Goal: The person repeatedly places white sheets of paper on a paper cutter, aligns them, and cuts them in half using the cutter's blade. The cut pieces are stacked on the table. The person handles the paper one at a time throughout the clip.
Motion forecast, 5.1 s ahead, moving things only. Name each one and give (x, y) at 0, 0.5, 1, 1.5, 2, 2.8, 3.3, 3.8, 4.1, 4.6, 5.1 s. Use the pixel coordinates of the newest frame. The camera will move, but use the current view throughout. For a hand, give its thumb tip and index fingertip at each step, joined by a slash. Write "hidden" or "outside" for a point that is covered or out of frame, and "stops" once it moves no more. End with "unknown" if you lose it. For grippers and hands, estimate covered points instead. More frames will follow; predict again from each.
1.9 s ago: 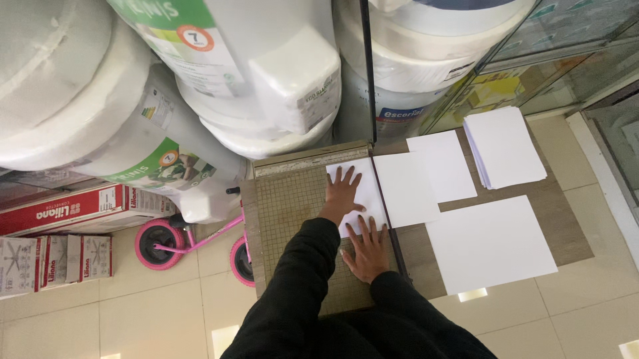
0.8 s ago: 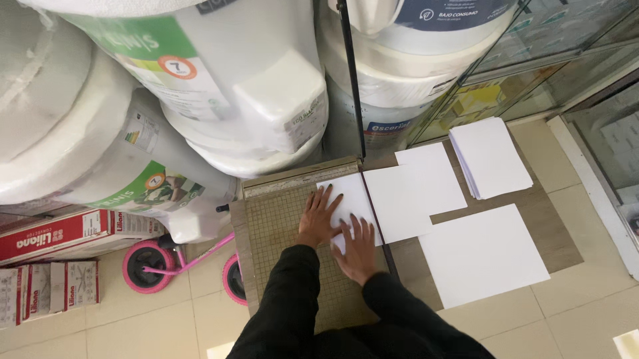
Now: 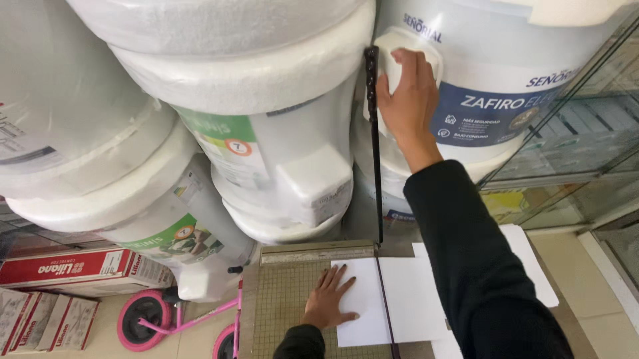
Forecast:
black paper cutter blade arm: (375, 140) (375, 140) (407, 281) outside outside outside (372, 190) (374, 153) (389, 175) stops
white paper sheet: (384, 300) (380, 295) (386, 314) (387, 321) (367, 322) (362, 321) (357, 319) (360, 315) (366, 313) stops
white half sheet of paper: hidden hidden hidden hidden (414, 308) (414, 308) (414, 308) (414, 308) (414, 308) (414, 308) (427, 298)
left hand: (358, 315)/(354, 276) (357, 319)/(355, 278) (362, 327)/(357, 288) (364, 331)/(358, 291) (364, 332)/(357, 291) (362, 332)/(356, 290) (354, 329)/(350, 288) (356, 327)/(351, 286) (361, 329)/(350, 289) stops
right hand: (387, 73)/(393, 55) (362, 78)/(375, 66) (430, 279)/(458, 293) outside outside outside (365, 155)/(373, 132) (360, 165)/(375, 136) (403, 290)/(411, 279) (431, 352)/(439, 346) (419, 329)/(424, 311)

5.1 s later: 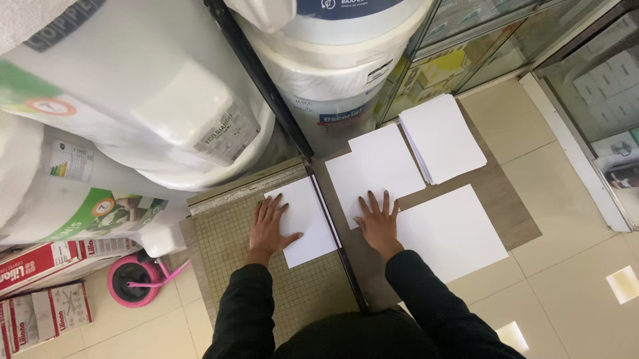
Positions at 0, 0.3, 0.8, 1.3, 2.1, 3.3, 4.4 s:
white paper sheet: (303, 221) (302, 222) (302, 222) (324, 212) (389, 160) stops
white half sheet of paper: (359, 187) (372, 175) (386, 159) (389, 160) hidden hidden hidden
white paper sheet: (451, 236) (451, 236) (451, 236) (451, 236) (451, 236) (451, 236) (445, 251)
left hand: (303, 235)/(288, 206) (304, 235)/(288, 206) (303, 234)/(287, 206) (299, 230)/(295, 201) (300, 228)/(290, 201) (313, 234)/(302, 215) (403, 292)/(407, 295)
right hand: (355, 217)/(360, 199) (367, 202)/(373, 184) (374, 186)/(386, 170) (343, 201)/(346, 198) (364, 190)/(375, 170) (479, 293)/(488, 285) (490, 248)/(489, 248)

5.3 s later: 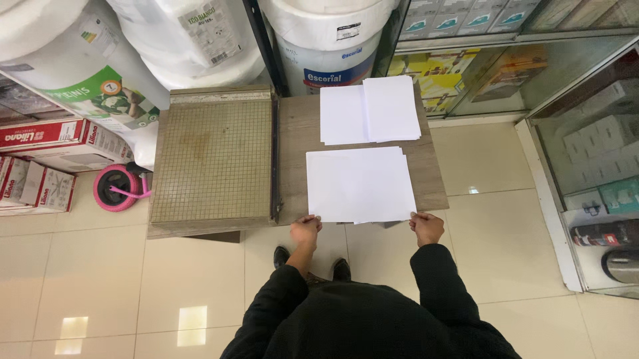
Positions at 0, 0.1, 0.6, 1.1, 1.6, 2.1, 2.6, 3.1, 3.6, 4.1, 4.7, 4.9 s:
white paper sheet: (360, 185) (361, 185) (366, 184) (315, 153) (232, 128) (207, 132) (224, 137) (241, 129) (257, 125) (261, 125) stops
left hand: (319, 219)/(317, 217) (319, 217)/(317, 217) (315, 212)/(313, 211) (256, 201)/(256, 201) (170, 174)/(175, 174) (155, 162)/(158, 162) (175, 160)/(179, 161) (182, 149)/(178, 144) (188, 154)/(185, 147) (220, 147)/(220, 127) stops
right hand: (411, 214)/(415, 213) (411, 215)/(414, 214) (416, 216)/(419, 214) (369, 179)/(373, 176) (280, 153)/(286, 150) (264, 154)/(270, 152) (280, 169)/(284, 170) (208, 170)/(214, 155) (215, 165)/(225, 148) (215, 165)/(230, 147) stops

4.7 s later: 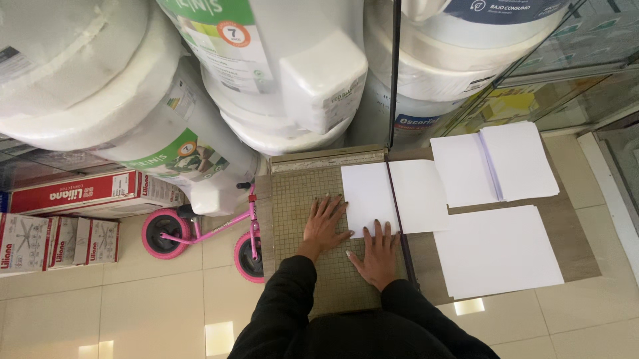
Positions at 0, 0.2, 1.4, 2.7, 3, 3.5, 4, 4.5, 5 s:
right hand: (346, 253)/(364, 229) (346, 253)/(365, 229) (458, 233)/(457, 249) (473, 246)/(454, 248) (448, 210)/(451, 207) (435, 201)/(457, 207) (440, 194)/(447, 191) (435, 198)/(443, 193) (441, 194)/(457, 187)

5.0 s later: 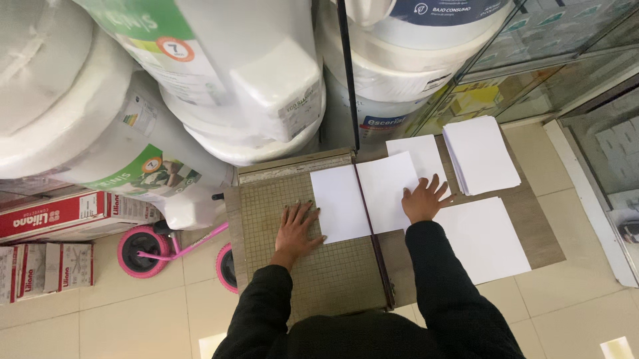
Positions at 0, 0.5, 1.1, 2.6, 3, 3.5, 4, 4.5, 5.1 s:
black paper cutter blade arm: (349, 72) (349, 72) (336, 25) (383, 259) (385, 264) (364, 265) (330, 69) (325, 26) (353, 51)
white paper sheet: (366, 197) (360, 197) (357, 194) (358, 207) (340, 207) (336, 207) (332, 208) (332, 205) (336, 205)
right hand: (407, 190)/(423, 181) (411, 61)/(421, 48) outside outside/(421, 355) outside (407, 276)/(417, 271) (327, 75)/(338, 54) (315, 65)/(336, 26) (391, 229)/(401, 215)

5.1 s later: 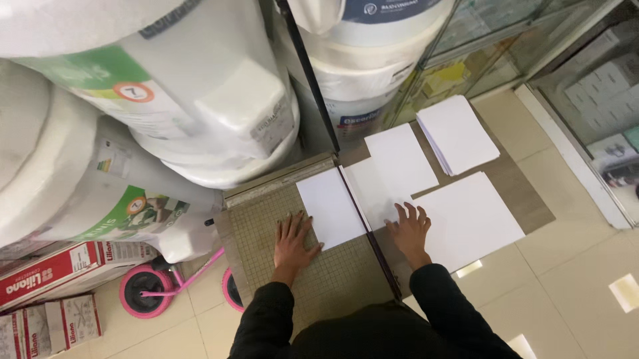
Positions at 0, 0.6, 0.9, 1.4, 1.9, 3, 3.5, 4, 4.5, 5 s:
white paper sheet: (332, 208) (332, 208) (332, 208) (338, 204) (395, 160) (402, 160) stops
white half sheet of paper: (374, 192) (384, 172) (401, 158) (401, 157) hidden hidden hidden hidden hidden hidden
left hand: (323, 245)/(312, 217) (323, 242)/(312, 217) (322, 243)/(311, 217) (324, 244)/(311, 217) (321, 241)/(306, 216) (317, 238)/(306, 216) (308, 246)/(302, 242) (444, 260)/(415, 243) (456, 274)/(424, 251) (460, 275)/(424, 254)
right hand: (389, 221)/(396, 205) (380, 213)/(385, 196) (389, 198)/(394, 183) (360, 204)/(361, 202) (420, 161)/(421, 161) (504, 253)/(505, 258) (555, 281)/(553, 285) (505, 229)/(515, 215) (496, 241)/(510, 219) (498, 231)/(507, 223)

